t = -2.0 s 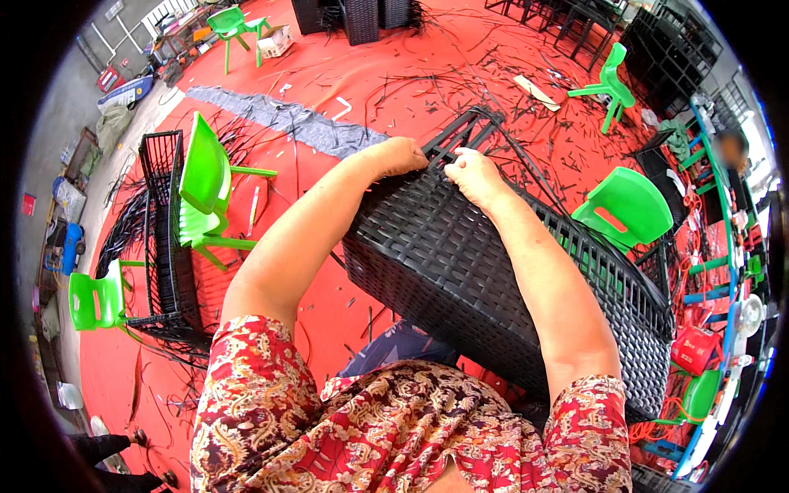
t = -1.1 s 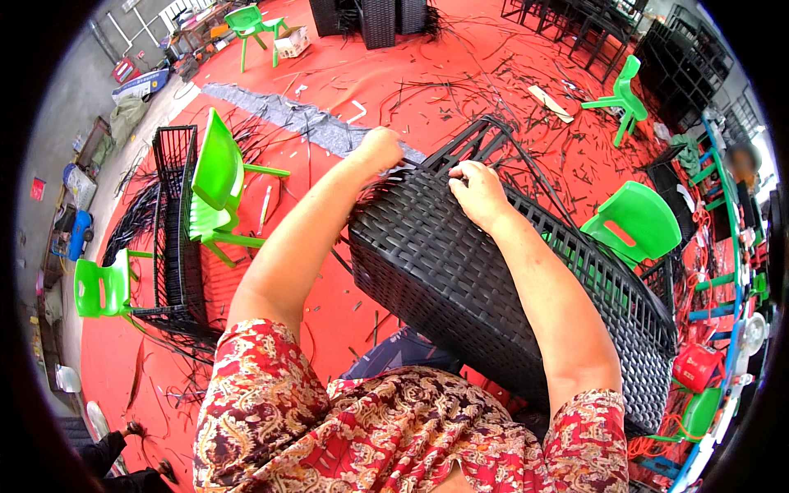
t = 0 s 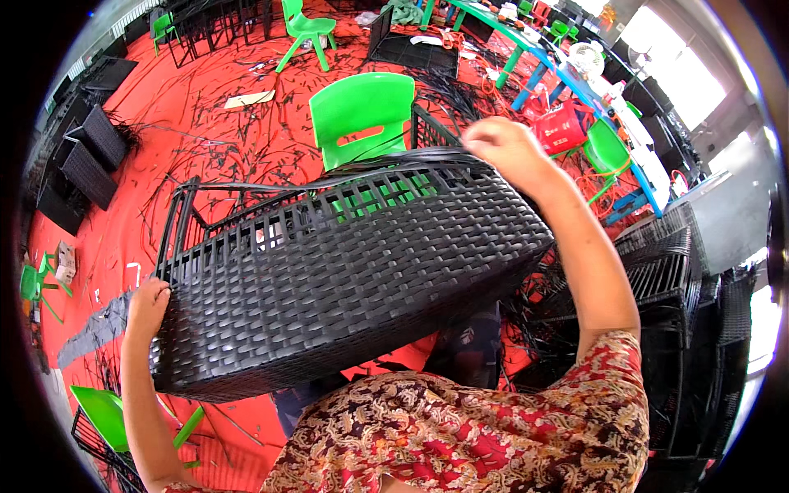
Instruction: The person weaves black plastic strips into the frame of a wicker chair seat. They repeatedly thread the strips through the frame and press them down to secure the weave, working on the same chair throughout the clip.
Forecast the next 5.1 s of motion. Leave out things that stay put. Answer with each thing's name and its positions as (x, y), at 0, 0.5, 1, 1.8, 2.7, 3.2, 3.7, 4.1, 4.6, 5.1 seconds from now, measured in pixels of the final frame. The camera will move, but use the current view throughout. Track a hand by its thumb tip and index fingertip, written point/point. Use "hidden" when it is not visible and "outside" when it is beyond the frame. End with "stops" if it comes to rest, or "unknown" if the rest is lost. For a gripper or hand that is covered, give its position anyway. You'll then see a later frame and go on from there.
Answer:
black wicker chair frame: (351, 271) (377, 260) (379, 255) (369, 258) (369, 259) (373, 257) (372, 260) (348, 265) (290, 290) (297, 289)
left hand: (165, 293)/(165, 286) (388, 197)/(386, 189) (397, 196)/(393, 200) (400, 197)/(393, 198) (399, 188)/(395, 199) (391, 187)/(387, 196) (387, 191)/(381, 198) (226, 242)/(225, 236) (166, 273)/(165, 267) (153, 293)/(154, 285)
right hand: (470, 145)/(469, 141) (466, 174)/(460, 170) (475, 176)/(481, 176) (462, 166)/(471, 168) (472, 170)/(479, 178) (479, 170)/(473, 174) (489, 175)/(483, 170) (473, 187)/(465, 172) (426, 201)/(413, 181) (426, 201)/(405, 177)

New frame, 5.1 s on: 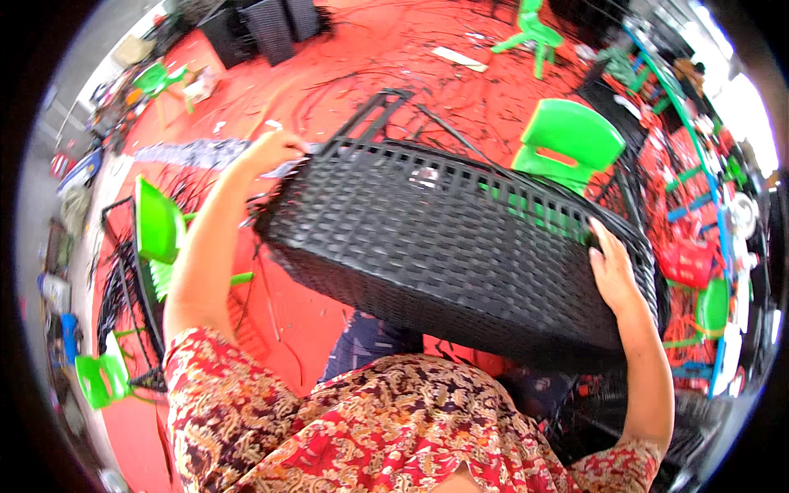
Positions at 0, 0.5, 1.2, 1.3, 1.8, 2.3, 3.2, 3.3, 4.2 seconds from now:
black wicker chair frame: (450, 246) (477, 249) (522, 267) (525, 270) (556, 274) stops
black plastic strip: hidden hidden hidden hidden hidden (635, 244) (643, 245) (646, 241) (669, 244)
left hand: (300, 158)/(304, 152) (379, 137)/(385, 123) (439, 215)/(454, 194) (450, 211)/(464, 187) (574, 225)/(585, 217) (620, 244)/(619, 237) (637, 243)/(633, 236) (637, 232)/(624, 228) (600, 200)/(577, 212)
right hand: (596, 252)/(595, 221) (565, 253)/(572, 230) (496, 264)/(508, 223) (503, 265)/(512, 227) (640, 264)/(640, 257) (643, 263)/(642, 256) (646, 260)/(647, 252) (650, 263)/(650, 254) (727, 283)/(721, 271)

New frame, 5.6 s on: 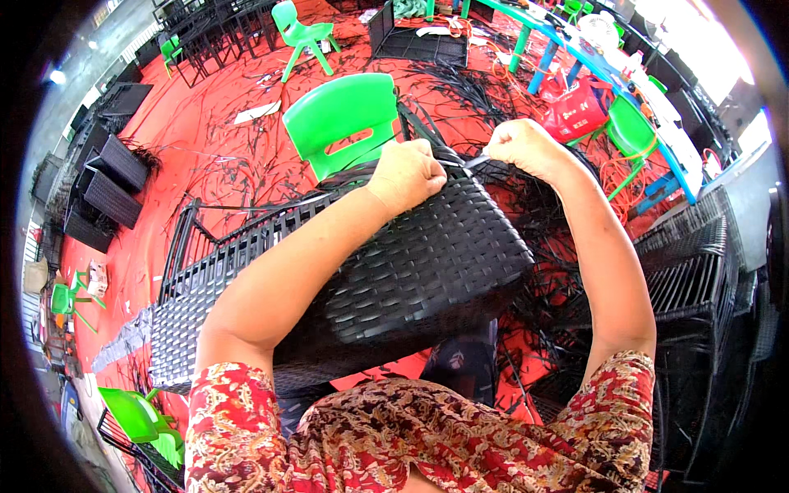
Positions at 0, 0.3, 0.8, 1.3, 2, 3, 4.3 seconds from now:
black wicker chair frame: (351, 271) (352, 269) (353, 274) (342, 281) (337, 278) (333, 280) (326, 281)
black plastic strip: (469, 164) (461, 174) (454, 174) (414, 177) (421, 182) (392, 187) (331, 199)
left hand: (442, 180)/(438, 179) (438, 187)/(429, 188) (444, 175)/(442, 179) (405, 192)/(405, 192) (410, 182)/(411, 187) (391, 204)/(391, 200) (331, 201)/(333, 203)
right hand: (488, 152)/(495, 155) (477, 162)/(485, 163) (467, 153)/(473, 149) (426, 173)/(439, 174) (423, 169)/(431, 161) (397, 191)/(413, 190) (334, 210)/(347, 211)

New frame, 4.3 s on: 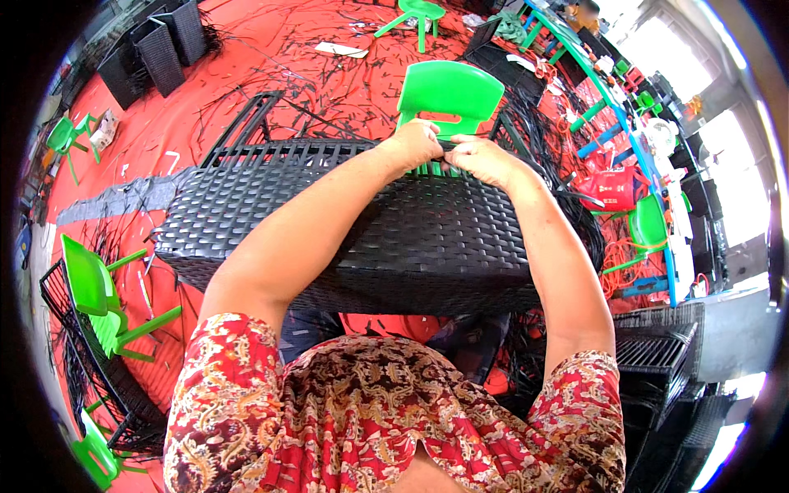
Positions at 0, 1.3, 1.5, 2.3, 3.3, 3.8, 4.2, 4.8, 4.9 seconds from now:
black wicker chair frame: (382, 222) (366, 222) (364, 223) (358, 228) (352, 227) (346, 230) (341, 231) stops
black plastic strip: (444, 154) (400, 161) (401, 160) (377, 155) (347, 148) (342, 156) (320, 138) (338, 150) (324, 146)
left hand: (443, 156)/(440, 159) (392, 174)/(394, 171) (395, 175)/(393, 173) (362, 165)/(364, 162) (340, 149)/(341, 154) (331, 171)/(331, 171) (306, 142)/(305, 144) (328, 163)/(330, 161) (312, 160)/(310, 158)
right hand: (446, 164)/(451, 170) (408, 170)/(416, 173) (407, 167)/(413, 168) (389, 159)/(399, 165) (350, 152)/(361, 161) (349, 164)/(361, 165) (335, 145)/(338, 146) (341, 149)/(344, 149) (332, 153)/(336, 153)

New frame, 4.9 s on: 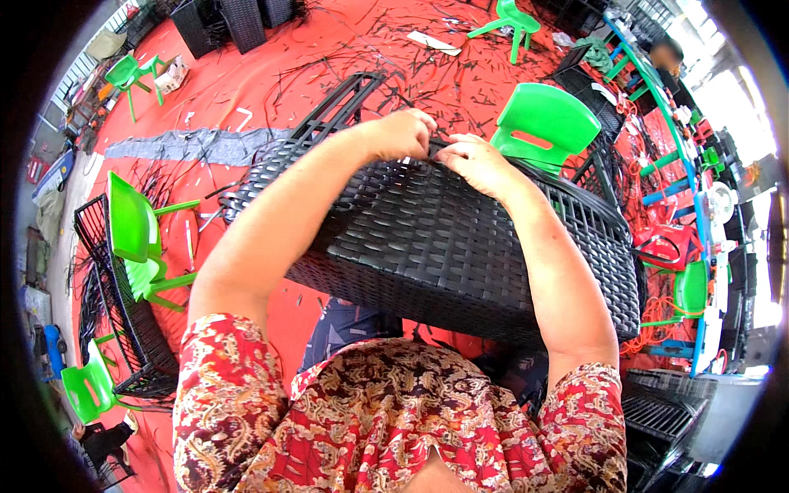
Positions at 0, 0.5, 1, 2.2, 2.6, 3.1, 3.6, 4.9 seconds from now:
black wicker chair frame: (432, 237) (428, 234) (426, 231) (422, 236) (424, 236) (418, 232) (407, 231) (409, 234)
black plastic strip: (435, 150) (426, 155) (430, 157) (389, 149) (359, 135) (361, 146) (331, 135) (306, 140)
left hand: (421, 161)/(418, 158) (405, 161)/(406, 158) (408, 168)/(415, 166) (381, 158)/(380, 159) (345, 139)/(345, 141) (348, 152)/(350, 150) (319, 138)/(319, 136) (296, 141)/(292, 144)
right hand: (444, 160)/(444, 160) (440, 155)/(446, 162) (448, 162)/(451, 169) (393, 153)/(403, 157) (365, 143)/(377, 149) (362, 153)/(375, 153) (339, 139)/(345, 145) (313, 138)/(314, 141)

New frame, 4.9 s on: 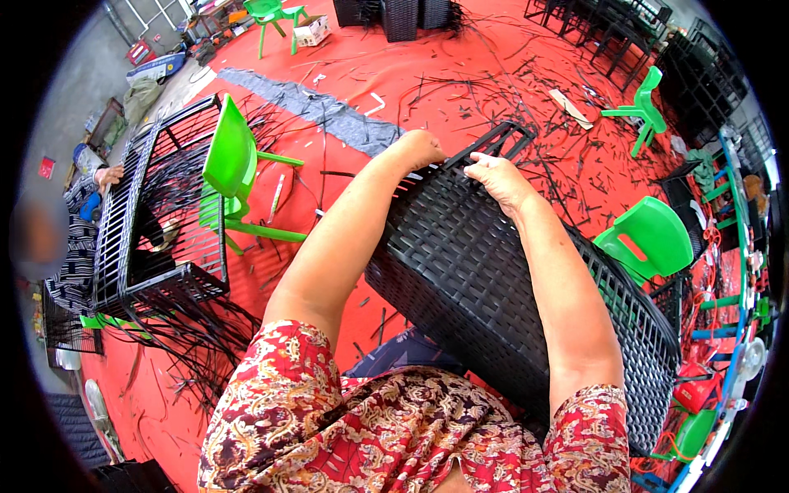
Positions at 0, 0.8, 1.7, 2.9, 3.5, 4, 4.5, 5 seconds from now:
black wicker chair frame: (512, 296) (504, 271) (518, 290) (538, 297) (533, 301) (520, 294) (526, 301) (563, 330)
left hand: (443, 161)/(436, 161) (453, 160)/(449, 156) (459, 207)/(462, 188) (545, 247)/(546, 242) (542, 278)/(553, 250) (534, 252)/(541, 229) (441, 185)/(448, 175) (652, 316)/(658, 311)
right hand: (465, 170)/(462, 171) (470, 165)/(475, 158) (652, 348)/(654, 339) (627, 346)/(638, 325) (591, 316)/(609, 285) (567, 321)/(580, 286) (632, 342)/(635, 328) (664, 358)/(663, 348)

